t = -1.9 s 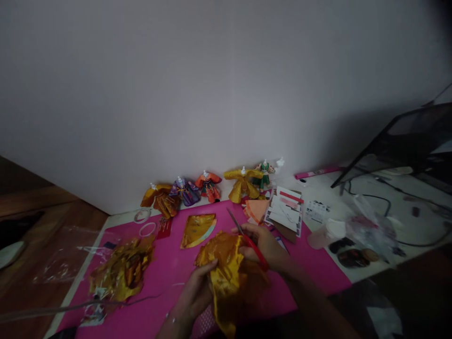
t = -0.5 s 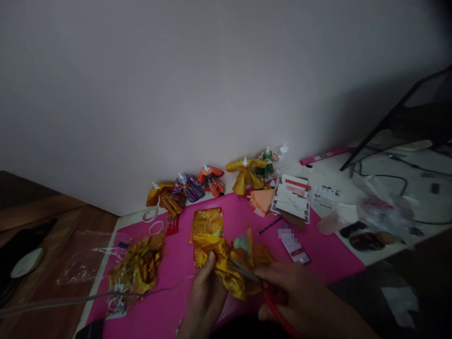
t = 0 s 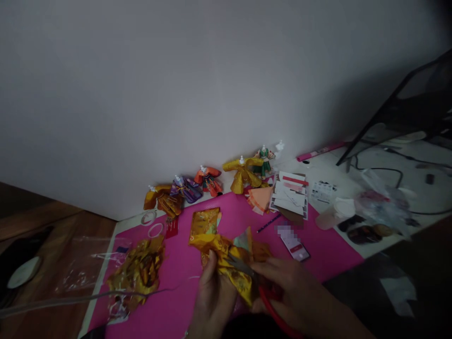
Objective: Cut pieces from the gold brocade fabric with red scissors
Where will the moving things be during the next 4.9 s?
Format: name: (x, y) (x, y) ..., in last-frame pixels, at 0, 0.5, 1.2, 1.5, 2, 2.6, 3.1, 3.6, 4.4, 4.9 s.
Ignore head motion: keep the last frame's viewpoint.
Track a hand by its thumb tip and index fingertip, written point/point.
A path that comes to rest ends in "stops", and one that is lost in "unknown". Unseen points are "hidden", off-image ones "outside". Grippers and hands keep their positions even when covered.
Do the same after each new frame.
left hand: (219, 249)/(225, 243) (221, 249)/(224, 242) (222, 249)/(227, 242) (223, 249)/(228, 242) (224, 249)/(225, 242) (222, 248)/(224, 241) (222, 248)/(225, 241) (226, 254)/(228, 246) (232, 257)/(231, 245) (230, 256)/(230, 247)
right hand: (252, 310)/(247, 282) (254, 308)/(241, 267) (251, 308)/(241, 266) (251, 310)/(241, 268) (251, 308)/(241, 270) (253, 307)/(244, 274) (254, 307)/(246, 278) (258, 311)/(253, 297) (264, 310)/(250, 289) (265, 312)/(251, 293)

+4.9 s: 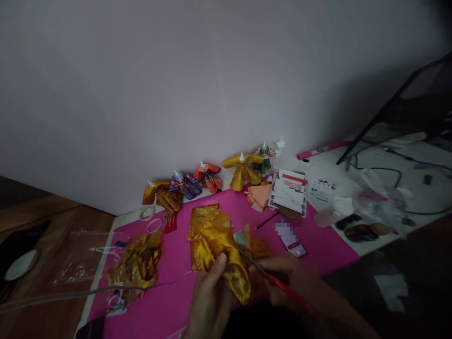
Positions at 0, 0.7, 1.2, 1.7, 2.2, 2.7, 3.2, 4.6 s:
red-handled scissors: (267, 276) (265, 278) (263, 280) (263, 282) (262, 281) (262, 281) (260, 280) (252, 265)
left hand: (229, 252)/(229, 243) (222, 248)/(220, 242) (224, 249)/(221, 245) (223, 250)/(224, 246) (221, 255)/(228, 251) (226, 255)/(231, 254) (225, 253)/(230, 253) (214, 252)/(216, 247)
right hand: (264, 306)/(250, 288) (259, 313)/(244, 286) (256, 312)/(241, 294) (253, 312)/(239, 290) (252, 309)/(240, 297) (252, 311)/(242, 297) (249, 310)/(242, 300) (242, 284)/(232, 273)

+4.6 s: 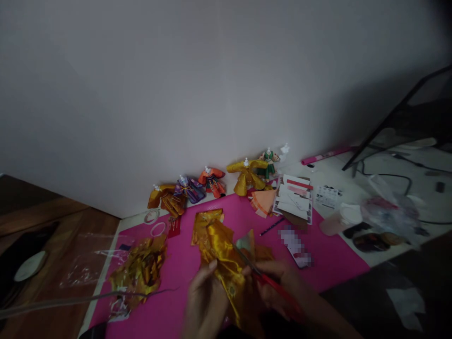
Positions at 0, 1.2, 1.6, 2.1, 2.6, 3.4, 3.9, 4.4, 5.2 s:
red-handled scissors: (260, 274) hidden (259, 282) (260, 284) (259, 283) hidden hidden (270, 241) (259, 262)
large gold brocade fabric: (232, 268) (229, 265) (227, 263) (227, 263) (226, 261) (231, 264) (234, 259) (235, 259) (237, 272)
left hand: (222, 259)/(223, 254) (224, 253)/(226, 247) (224, 256)/(227, 250) (222, 257)/(224, 253) (224, 256)/(226, 252) (223, 244)/(225, 241) (240, 257)/(235, 252) (205, 254)/(210, 246) (249, 285)/(244, 255)

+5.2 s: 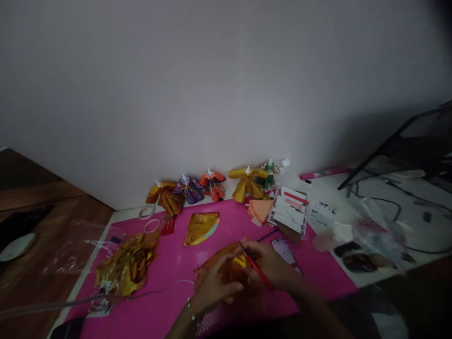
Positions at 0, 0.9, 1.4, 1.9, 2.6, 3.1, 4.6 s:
red-handled scissors: (254, 266) (256, 249) (268, 294) (262, 288) (263, 285) (262, 287) (264, 299)
large gold brocade fabric: (232, 273) (236, 275) (233, 274) (233, 274) (235, 275) (236, 276) (236, 284)
left hand: (241, 288)/(238, 258) (236, 263)/(240, 264) (228, 258)/(231, 255) (233, 260)/(238, 254) (237, 263)/(239, 255) (238, 262)/(241, 261) (235, 271)/(237, 261)
right hand: (248, 273)/(235, 259) (244, 259)/(244, 246) (266, 305)/(256, 315) (255, 297)/(248, 298) (257, 296)/(251, 300) (259, 296)/(250, 299) (262, 316)/(253, 315)

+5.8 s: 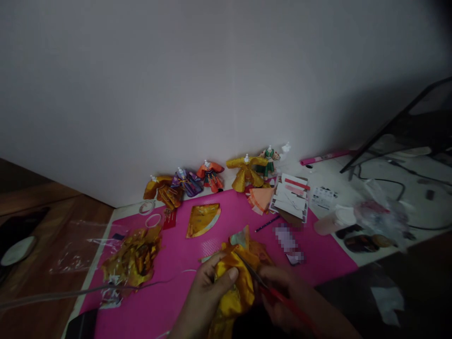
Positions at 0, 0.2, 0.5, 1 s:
right hand: (254, 297)/(263, 307) (254, 309)/(266, 306) (257, 301)/(263, 308) (260, 314)/(264, 311)

